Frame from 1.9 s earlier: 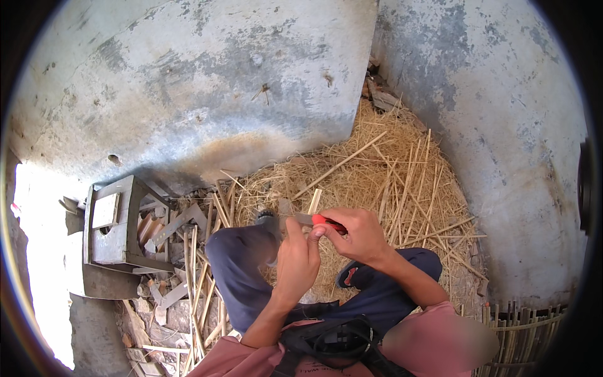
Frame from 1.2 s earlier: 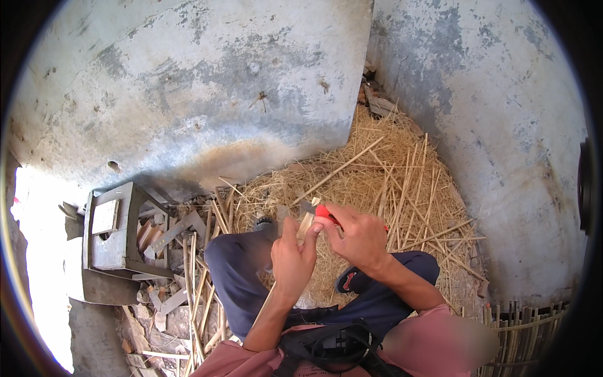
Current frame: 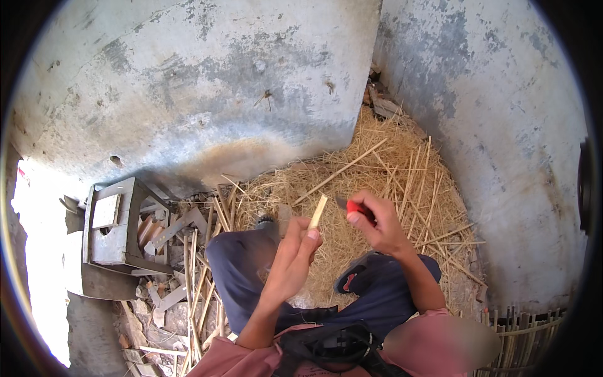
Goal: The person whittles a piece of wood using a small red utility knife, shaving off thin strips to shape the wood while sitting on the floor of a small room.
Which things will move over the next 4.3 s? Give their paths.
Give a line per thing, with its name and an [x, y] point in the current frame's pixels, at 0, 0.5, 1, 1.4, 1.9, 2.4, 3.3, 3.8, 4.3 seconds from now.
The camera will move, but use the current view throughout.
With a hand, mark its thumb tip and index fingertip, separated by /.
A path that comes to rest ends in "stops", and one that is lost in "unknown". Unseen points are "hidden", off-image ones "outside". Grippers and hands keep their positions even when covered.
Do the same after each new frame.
red utility knife: [358, 208] [342, 225] [336, 229] [333, 226] [333, 218] [345, 193] [339, 224] [333, 220] [334, 218]
left hand: [312, 229]/[316, 230] [335, 239]/[317, 226] [338, 241]/[317, 229] [330, 237]/[317, 224] [327, 228]/[318, 223] [329, 225]/[314, 228] [334, 238]/[316, 229] [331, 230]/[316, 222] [330, 226]/[318, 220]
right hand: [346, 217]/[349, 207] [334, 234]/[334, 218] [333, 237]/[329, 220] [330, 233]/[328, 214] [328, 226]/[329, 206] [352, 191]/[355, 177] [331, 233]/[328, 216] [326, 228]/[326, 209] [327, 225]/[327, 204]

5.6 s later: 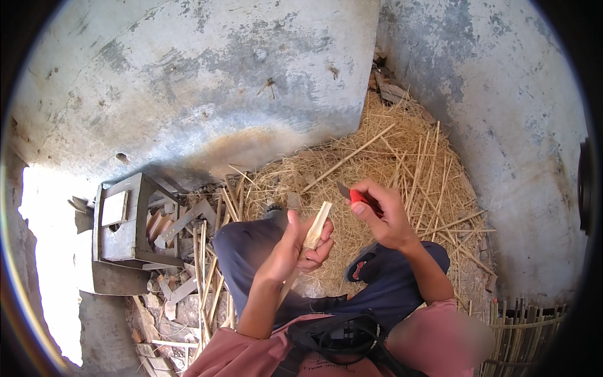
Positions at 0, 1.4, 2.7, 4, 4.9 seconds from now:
red utility knife: [361, 200] [333, 226] [337, 214] [392, 144] [358, 201]
flat bamboo strip with carved tip: [311, 240] [313, 228] [316, 223] [308, 229] [308, 231]
left hand: [287, 205]/[325, 240] [336, 236]/[316, 213] [337, 222]/[315, 212] [313, 226]/[306, 221] [310, 216]/[320, 223]
right hand: [350, 206]/[351, 196] [326, 238]/[329, 220] [327, 225]/[332, 208] [387, 153]/[388, 148] [349, 207]/[347, 200]

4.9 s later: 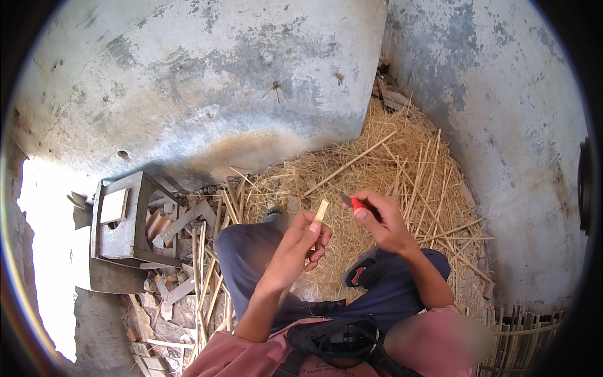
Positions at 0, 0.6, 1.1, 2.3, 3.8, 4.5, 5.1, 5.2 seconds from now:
red utility knife: [362, 206] [350, 226] [346, 223] [358, 214] [340, 215] [346, 224] [339, 222] [341, 221]
flat bamboo strip with carved tip: [312, 236] [324, 238] [325, 235] [315, 243] [317, 231] stops
left hand: [314, 221]/[323, 228] [348, 238]/[331, 232] [344, 231]/[329, 227] [338, 235]/[327, 242] [340, 224]/[329, 230] [346, 233]/[325, 225] [335, 228]/[319, 219] [333, 227]/[316, 217]
right hand: [352, 213]/[351, 205] [342, 235]/[342, 219] [340, 231]/[341, 214] [350, 221]/[352, 209] [336, 222]/[340, 205] [340, 232]/[340, 217] [334, 230]/[334, 213] [333, 230]/[334, 212]

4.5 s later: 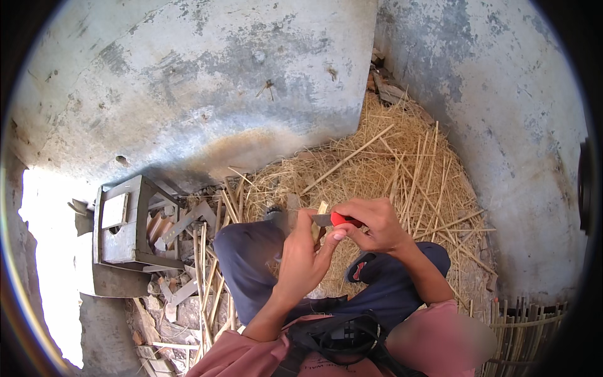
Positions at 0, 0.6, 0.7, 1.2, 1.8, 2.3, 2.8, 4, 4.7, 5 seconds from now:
red utility knife: [342, 220] [335, 218] [337, 216] [345, 195] [375, 180] [342, 220] [393, 225] [437, 272] [391, 243] [396, 236]
flat bamboo strip with carved tip: [315, 233] [314, 230] [315, 229] [313, 225] [290, 259] [295, 276] [294, 278] [311, 293] [320, 289] [327, 275]
left hand: [342, 229]/[321, 221] [331, 224]/[315, 215] [329, 223]/[312, 213] [329, 216]/[315, 217] [320, 243]/[327, 203] [326, 261]/[321, 222] [287, 292]/[295, 290] [294, 320]/[304, 311] [338, 279]/[346, 260] [349, 258]/[353, 256]
right hand: [336, 228]/[335, 212] [330, 226]/[329, 209] [329, 226]/[329, 208] [338, 199]/[342, 185] [368, 166]/[358, 165] [323, 223]/[319, 215] [387, 215]/[378, 203] [450, 257]/[436, 243] [365, 241]/[352, 224] [388, 245]/[375, 226]

